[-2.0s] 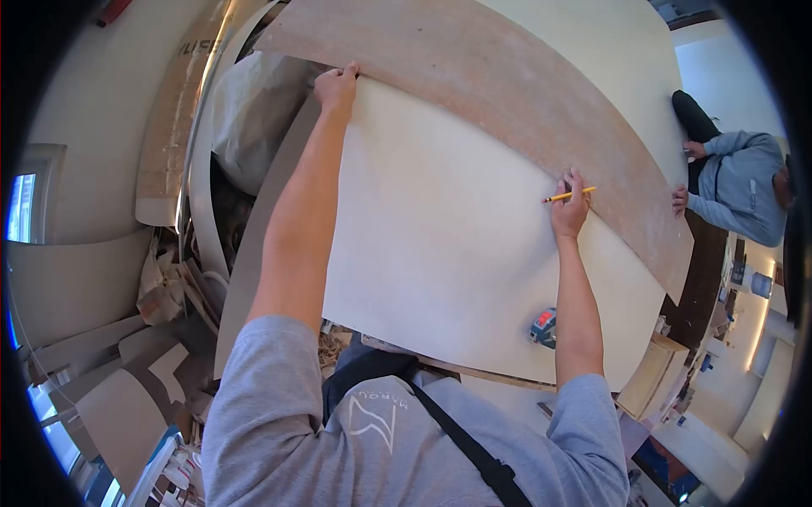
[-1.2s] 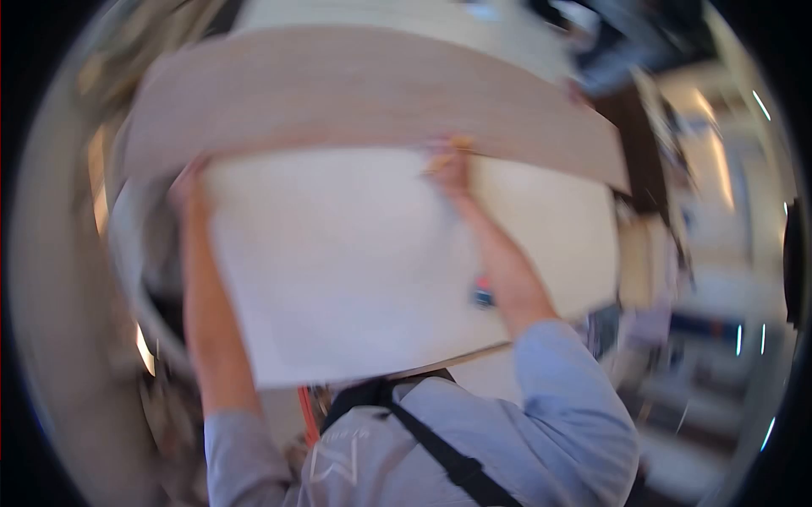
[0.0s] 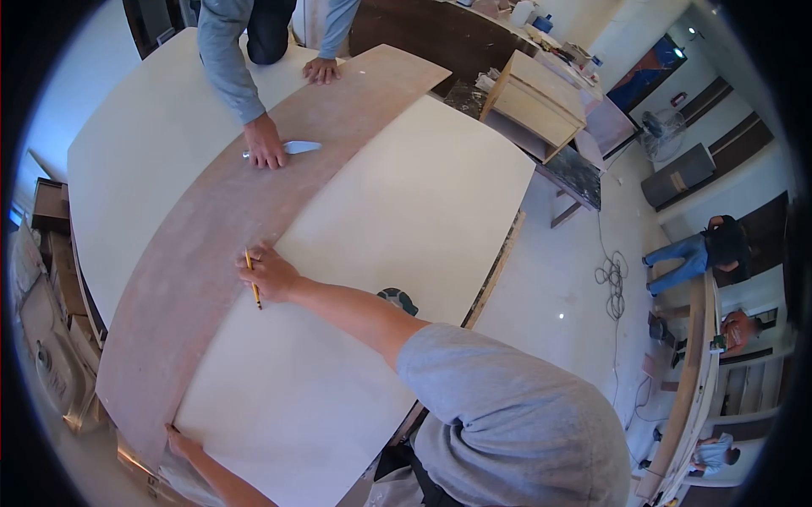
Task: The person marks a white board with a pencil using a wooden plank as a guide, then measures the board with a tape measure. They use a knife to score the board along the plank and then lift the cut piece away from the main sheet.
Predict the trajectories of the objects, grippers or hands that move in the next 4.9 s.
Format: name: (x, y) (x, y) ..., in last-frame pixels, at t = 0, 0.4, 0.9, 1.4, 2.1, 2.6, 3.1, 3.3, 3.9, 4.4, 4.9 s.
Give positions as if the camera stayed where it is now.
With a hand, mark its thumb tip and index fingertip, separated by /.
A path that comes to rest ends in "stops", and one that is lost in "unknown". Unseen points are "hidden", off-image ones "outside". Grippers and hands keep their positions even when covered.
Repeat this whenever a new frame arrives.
yellow pencil: (252, 279) (249, 283) (251, 283) (253, 279) (253, 281) (253, 280) (258, 270) (246, 286) (249, 285) (322, 374) (359, 383)
teal tape measure: (396, 303) (396, 303) (396, 303) (396, 303) (396, 303) (396, 303) (396, 303) (396, 303) (396, 303) (396, 303) (362, 378)
left hand: (164, 422)/(170, 423) (167, 420)/(177, 423) (167, 412)/(183, 423) (162, 413)/(175, 418) (162, 413)/(176, 420) (162, 413)/(177, 419) (167, 412)/(178, 411) (164, 410)/(179, 419) (165, 408)/(177, 407) (164, 413)/(173, 408) (161, 410)/(171, 410)
right hand: (249, 285)/(244, 279) (245, 280)/(240, 275) (248, 281)/(244, 275) (251, 285)/(248, 279) (251, 284)/(251, 281) (251, 285)/(250, 280) (253, 276)/(249, 273) (245, 282)/(240, 277) (249, 282)/(244, 276) (319, 378)/(300, 359) (359, 398)/(339, 367)

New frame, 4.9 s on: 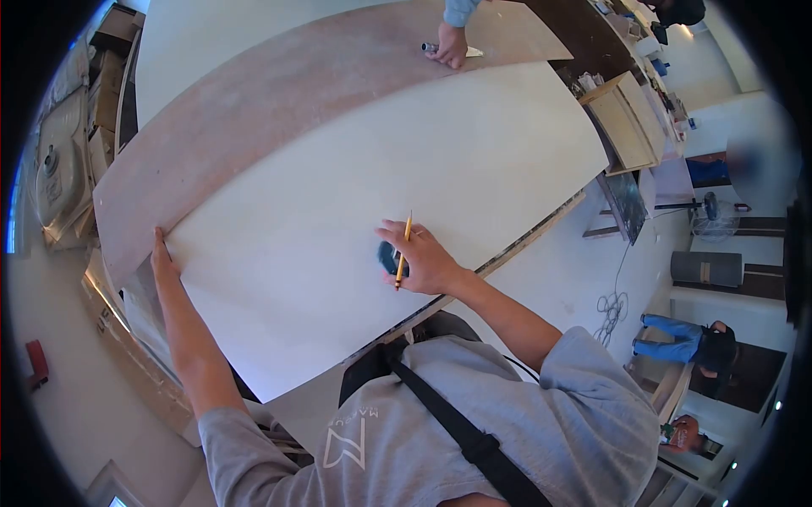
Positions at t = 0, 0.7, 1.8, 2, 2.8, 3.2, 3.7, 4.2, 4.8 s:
yellow pencil: (403, 250) (433, 262) stops
right hand: (392, 268)/(390, 227) (351, 197)/(342, 166) (300, 156)/(303, 126) (300, 156)/(303, 126) unknown

